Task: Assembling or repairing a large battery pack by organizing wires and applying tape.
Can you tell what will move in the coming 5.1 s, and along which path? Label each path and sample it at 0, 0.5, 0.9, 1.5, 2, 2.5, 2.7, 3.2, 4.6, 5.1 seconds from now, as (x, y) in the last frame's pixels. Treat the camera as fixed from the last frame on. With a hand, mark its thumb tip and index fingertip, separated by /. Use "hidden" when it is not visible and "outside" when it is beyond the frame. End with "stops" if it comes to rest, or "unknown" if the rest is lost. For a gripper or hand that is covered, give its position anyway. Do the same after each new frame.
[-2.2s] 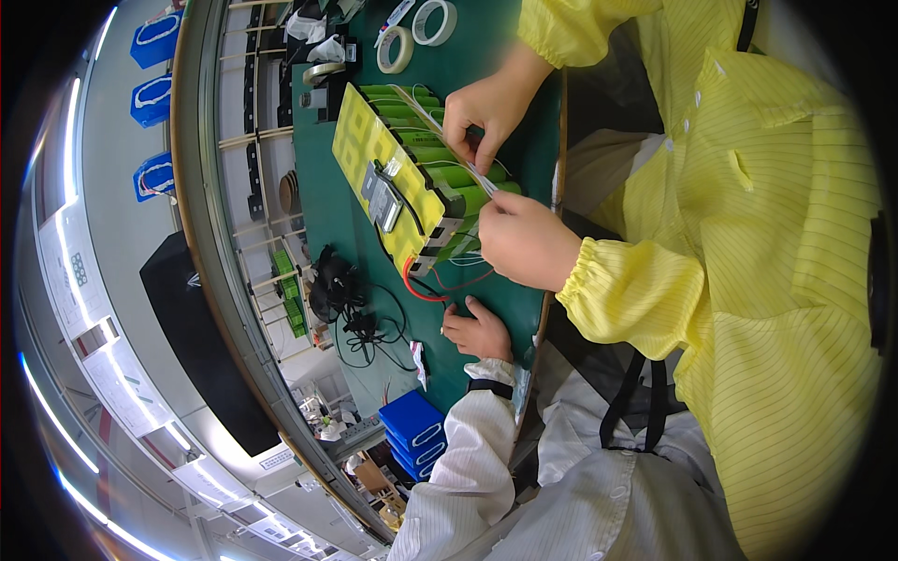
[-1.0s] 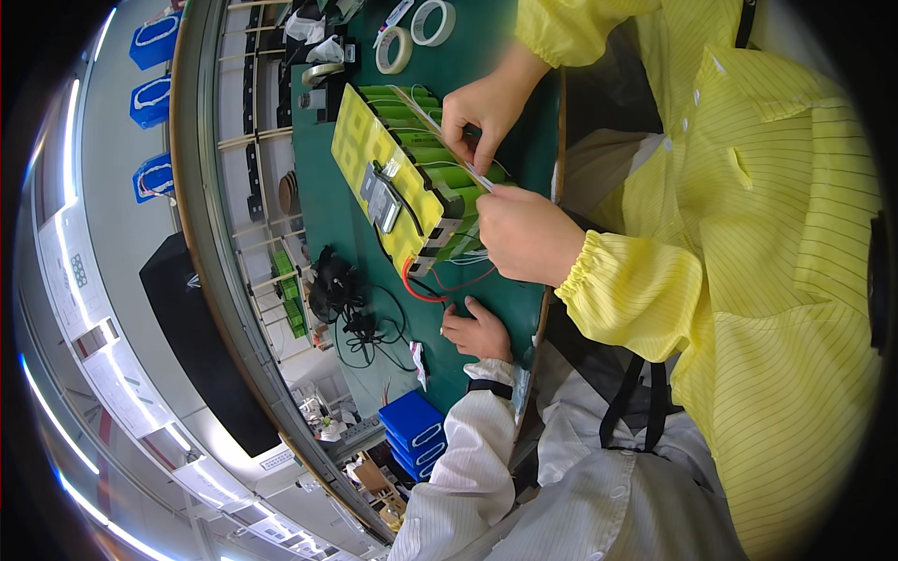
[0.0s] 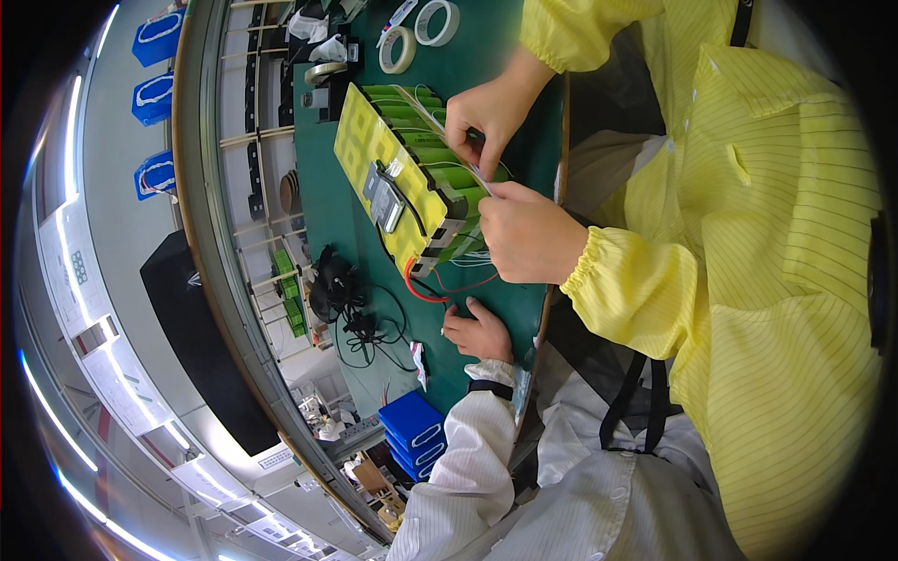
bundle of thin white wires: (483, 181) (485, 180) (483, 182) (480, 183) (481, 180) (490, 175) (490, 169) (484, 168) (496, 177) (502, 206)
right hand: (492, 213)/(524, 213) (487, 244)/(517, 232) (486, 243)/(517, 234) (487, 234)/(521, 227) (488, 235)/(521, 229) (504, 235)/(515, 230) (503, 214)/(517, 209) (500, 236)/(511, 230) (510, 269)/(519, 259) (552, 271)/(538, 281)

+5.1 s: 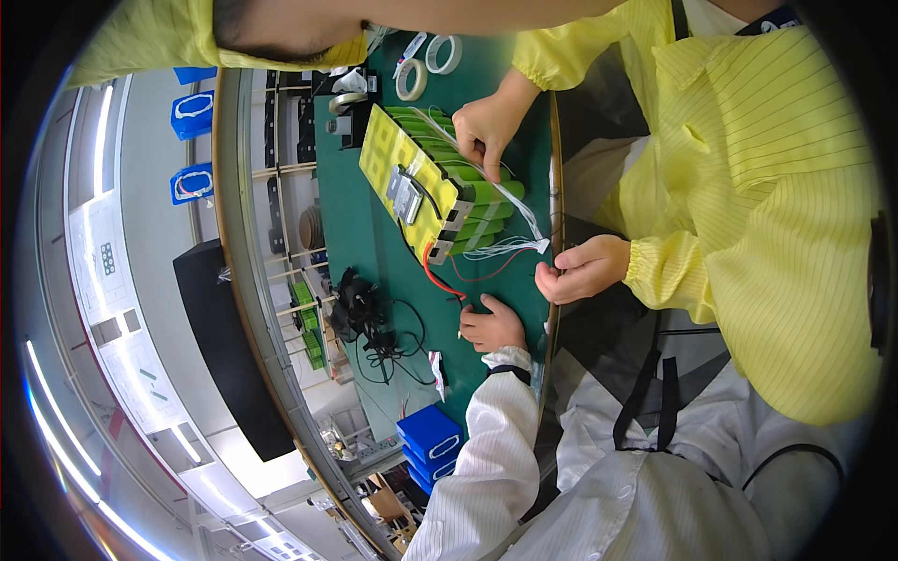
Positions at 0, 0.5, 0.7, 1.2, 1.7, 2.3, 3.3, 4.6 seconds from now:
bundle of thin white wires: (511, 198) (495, 172) (498, 166) (498, 165) (506, 190) (524, 199) (511, 183) (489, 195)
right hand: (559, 254)/(547, 264) (523, 222)/(509, 214) (512, 248)/(510, 230) (515, 249)/(516, 232) (574, 159)/(579, 151) (549, 194)/(531, 195) (504, 174)/(507, 184) (504, 172)/(502, 168)

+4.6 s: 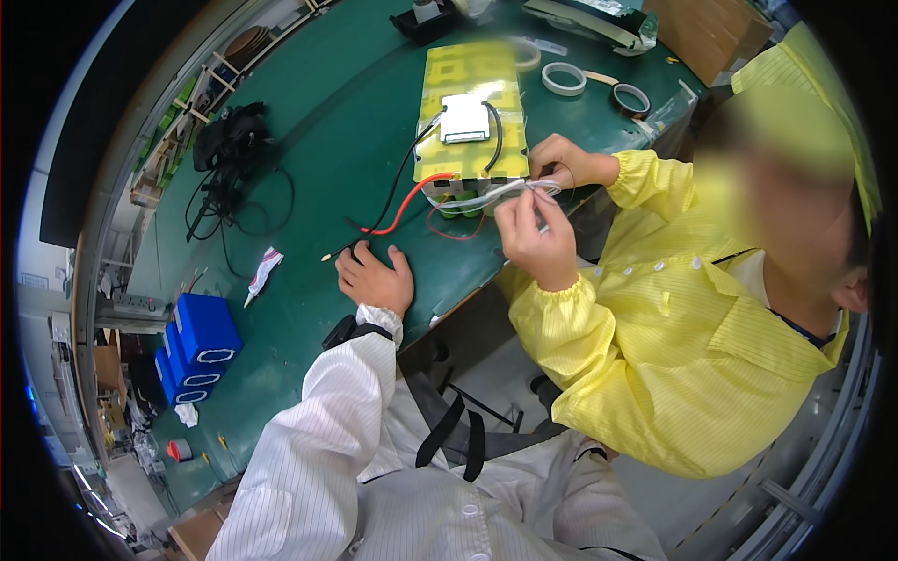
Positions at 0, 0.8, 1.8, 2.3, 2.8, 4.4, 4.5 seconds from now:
bundle of thin white wires: (505, 189) (483, 225) (471, 198) (475, 189) (480, 196) (492, 211) (494, 211)
right hand: (537, 191)/(538, 187) (496, 221)/(483, 204) (418, 220)/(419, 205) (420, 221)/(415, 199) (423, 212)/(426, 198) stops

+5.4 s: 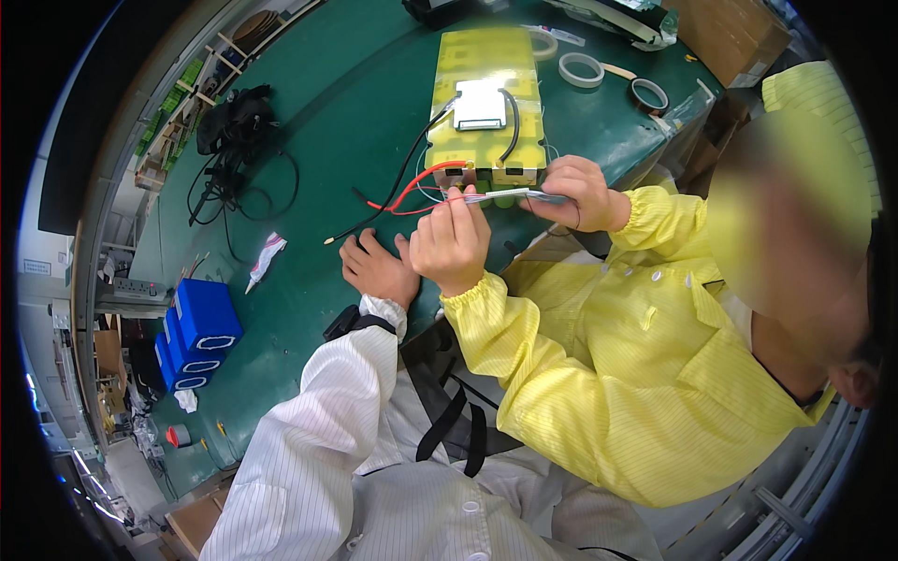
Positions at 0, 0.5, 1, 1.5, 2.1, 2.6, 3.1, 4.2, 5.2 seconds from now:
bundle of thin white wires: (508, 194) (507, 173) (491, 156) (481, 151) (476, 142) (475, 140) (486, 143) (466, 134) (417, 129)
left hand: (397, 242)/(369, 228) (399, 241)/(370, 227) (399, 242)/(370, 228) (399, 242)/(370, 228) (402, 241)/(370, 229) (388, 240)/(372, 231) (408, 172)/(406, 164) (392, 239)/(368, 231) (379, 238)/(352, 232)
right hand: (425, 209)/(438, 203) (434, 198)/(445, 208) (431, 202)/(438, 200) (424, 203)/(429, 196) (396, 193)/(396, 179) (492, 151)/(477, 124) (444, 161)/(441, 150) (412, 164)/(406, 156) (475, 157)/(484, 152)

